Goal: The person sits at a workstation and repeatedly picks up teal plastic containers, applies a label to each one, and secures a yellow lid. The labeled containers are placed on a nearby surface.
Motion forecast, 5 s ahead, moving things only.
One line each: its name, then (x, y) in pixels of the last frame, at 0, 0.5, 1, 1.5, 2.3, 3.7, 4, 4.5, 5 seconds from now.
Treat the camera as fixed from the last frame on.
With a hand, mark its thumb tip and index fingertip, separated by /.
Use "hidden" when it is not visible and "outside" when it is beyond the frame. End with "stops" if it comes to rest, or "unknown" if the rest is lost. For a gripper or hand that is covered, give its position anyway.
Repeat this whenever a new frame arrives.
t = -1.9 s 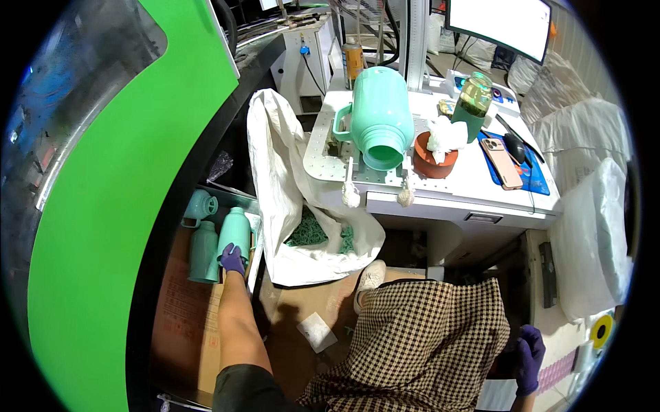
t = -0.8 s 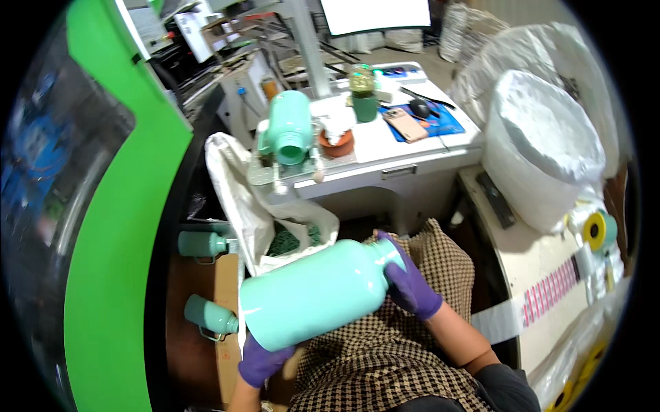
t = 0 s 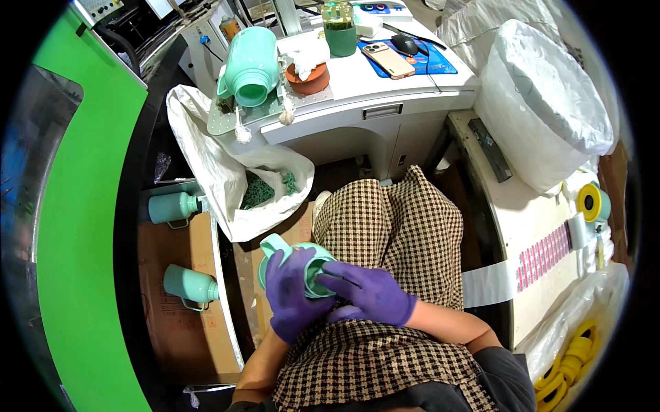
teal plastic container with handle: (299, 270) (294, 266) (287, 269) (276, 277) (302, 266) (292, 249) (285, 250) (287, 248) (326, 247)
teal plastic scrap piece: (318, 278) (334, 286) (349, 293) (473, 259) hidden hidden hidden hidden hidden
left hand: (336, 283)/(309, 255) (351, 289)/(354, 272) (350, 288)/(350, 265) (311, 283)/(280, 264) (314, 283)/(299, 268) (331, 267)/(304, 234) (338, 265)/(320, 232) (343, 270)/(322, 236) (344, 273)/(327, 243)
right hand: (332, 319)/(325, 276) (351, 314)/(337, 300) (358, 304)/(351, 284) (462, 257)/(445, 243) (556, 84)/(564, 83) (325, 278)/(308, 268) (325, 275)/(315, 264) (333, 279)/(320, 271) (330, 295)/(322, 285)

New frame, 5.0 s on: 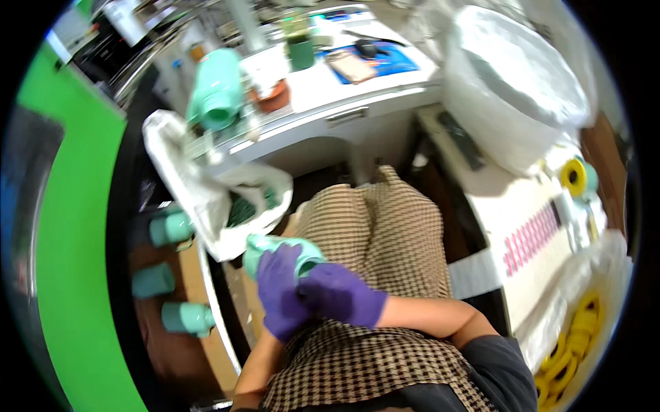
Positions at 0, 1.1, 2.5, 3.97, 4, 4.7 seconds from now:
teal plastic container with handle: (218, 88) (218, 88) (217, 88) (389, 294) (392, 289) (322, 254)
teal plastic container with handle: (285, 259) (334, 242) (172, 255) (208, 94) stops
left hand: (318, 281)/(297, 255) (333, 298)/(365, 316) (204, 313)/(176, 311) (354, 313)/(363, 257) (347, 312)/(354, 256) (266, 263)/(255, 238)
right hand: (307, 304)/(298, 295) (492, 228)/(494, 226) (235, 125)/(231, 120) (398, 299)/(394, 260) (412, 287)/(407, 255) (587, 313)/(594, 312)

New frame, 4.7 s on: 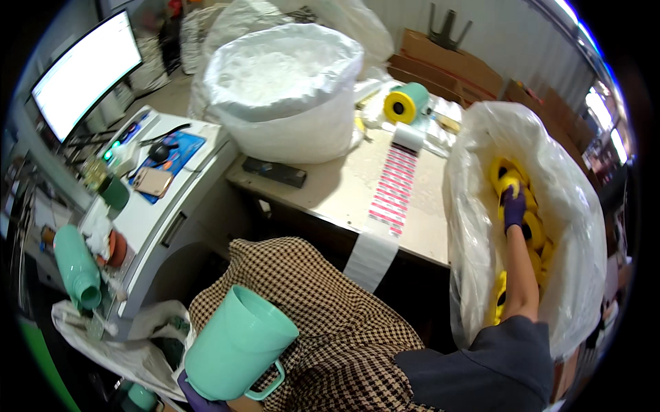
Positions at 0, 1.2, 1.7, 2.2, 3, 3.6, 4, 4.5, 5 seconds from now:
teal plastic container with handle: (237, 345) (243, 346) (374, 128) hidden hidden hidden hidden hidden hidden
teal plastic container with handle: outside outside outside outside outside outside (207, 395) (221, 406) (228, 403)
yellow round lid: (509, 185) (275, 279) (331, 223) hidden hidden hidden hidden hidden hidden
teal plastic scrap piece: hidden hidden hidden hidden hidden hidden (224, 372) (246, 402) (241, 389)
left hand: (206, 380)/(184, 367) (192, 394)/(179, 381) (183, 356)/(165, 331) (218, 376)/(210, 368) outside outside (246, 375)/(208, 370) (254, 393)/(226, 399) (264, 392)/(230, 390)
right hand: (506, 184)/(512, 176) (289, 281)/(269, 281) (381, 194)/(352, 187) (339, 114)/(308, 101) (306, 306)/(281, 294) (283, 361)/(252, 356) (231, 367)/(213, 362) (270, 397)/(238, 399) (277, 407)/(246, 399)

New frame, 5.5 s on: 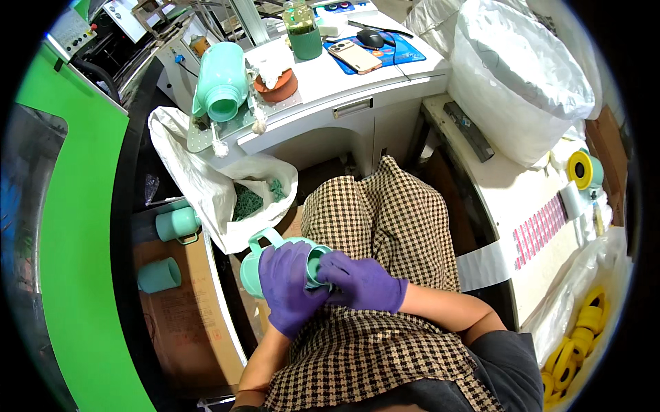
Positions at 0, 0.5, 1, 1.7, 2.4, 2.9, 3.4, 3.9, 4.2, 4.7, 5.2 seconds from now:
teal plastic container with handle: (280, 268) (268, 274) (277, 281) (293, 269) (269, 257) (264, 250) (267, 249) (279, 246) (282, 250) (344, 205) (371, 233)
teal plastic scrap piece: (316, 268) (447, 230) hidden hidden hidden hidden hidden hidden hidden hidden hidden
left hand: (329, 280)/(311, 249) (317, 275)/(287, 259) (297, 293)/(281, 291) (304, 280)/(290, 265) (305, 272)/(270, 245) (327, 268)/(293, 236) (336, 270)/(312, 240) (337, 272)/(313, 237) (335, 265)/(313, 234) (333, 290)/(339, 285) (350, 306)/(362, 299)
right hand: (330, 298)/(320, 273) (431, 257)/(432, 237) (295, 232)/(269, 206) (528, 52)/(538, 51) (345, 242)/(349, 234) (316, 280)/(301, 267) (328, 270)/(315, 265) (331, 271)/(314, 264) (336, 281)/(317, 268) (468, 242)/(475, 229) (510, 264)/(516, 267)

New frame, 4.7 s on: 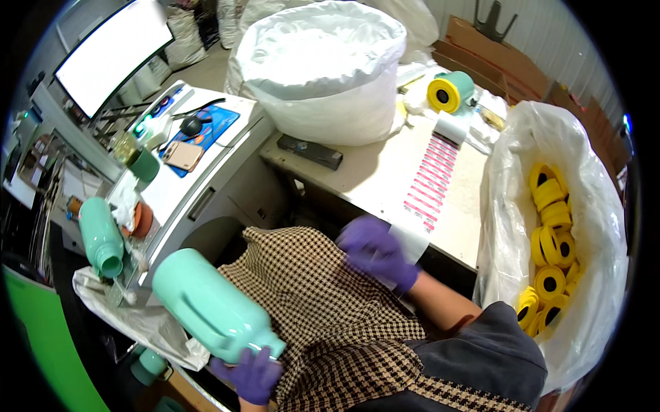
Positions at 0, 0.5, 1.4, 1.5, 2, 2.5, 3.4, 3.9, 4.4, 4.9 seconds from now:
teal plastic container with handle: (100, 236) (100, 236) (100, 236) (100, 236) (100, 236) (100, 236) (278, 340) (282, 354) (242, 294) (258, 295)
teal plastic container with handle: (214, 306) (263, 303) (270, 303) (273, 302) (262, 307) (198, 364) (97, 237) stops
small pink and white label: hidden hidden (322, 252) (273, 274) (248, 283) hidden hidden hidden hidden hidden
left hand: (274, 359)/(271, 356) (307, 359)/(310, 349) (308, 356)/(326, 349) (295, 349)/(321, 345) (309, 355)/(328, 348) (233, 411)/outside (126, 248)/(106, 251) (283, 356)/(254, 315) (163, 333)/(147, 317) (202, 332)/(205, 313)
right hand: (346, 259)/(345, 246) (425, 228)/(433, 226) (327, 247)/(327, 245) (277, 265)/(276, 260) (248, 279)/(250, 261) (139, 272)/(123, 273) (342, 322)/(333, 306) (285, 373)/(253, 332) (528, 217)/(535, 210) (466, 169)/(480, 135)

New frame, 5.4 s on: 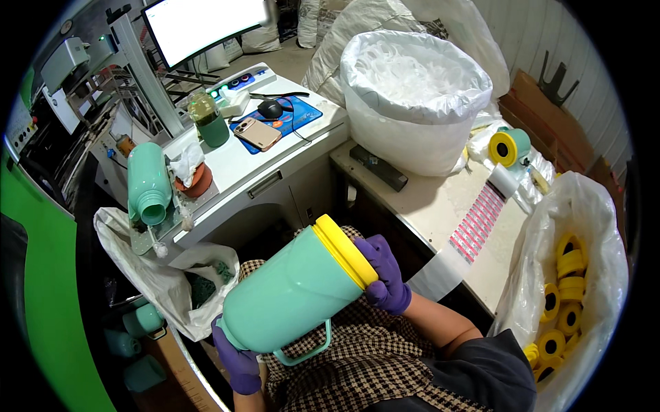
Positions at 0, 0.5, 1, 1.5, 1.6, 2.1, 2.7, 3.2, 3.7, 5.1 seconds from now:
teal plastic container with handle: (291, 295) (296, 309) (274, 304) (464, 163) (537, 106) hidden hidden hidden hidden hidden
teal plastic container with handle: (143, 319) (143, 319) (143, 319) (143, 319) (143, 319) (143, 319) (143, 322) (137, 339) outside (240, 341)
yellow round lid: (345, 251) (359, 260) (338, 282) (435, 242) (512, 140) hidden hidden hidden hidden hidden
left hand: (216, 323)/(230, 314) (222, 340)/(218, 327) (220, 328)/(210, 309) (230, 310)/(230, 292) (246, 307)/(244, 296) (211, 338)/(211, 334) (167, 319)/(163, 314) (161, 318)/(158, 320) (213, 407)/(201, 402) (297, 337)/(269, 324)
right hand: (371, 291)/(353, 240) (378, 272)/(355, 249) (395, 281)/(394, 217) (481, 226)/(457, 211) (536, 154)/(520, 139) (415, 232)/(405, 220) (342, 276)/(327, 262) (329, 276)/(318, 261) (328, 281)/(313, 267) (295, 353)/(273, 339)

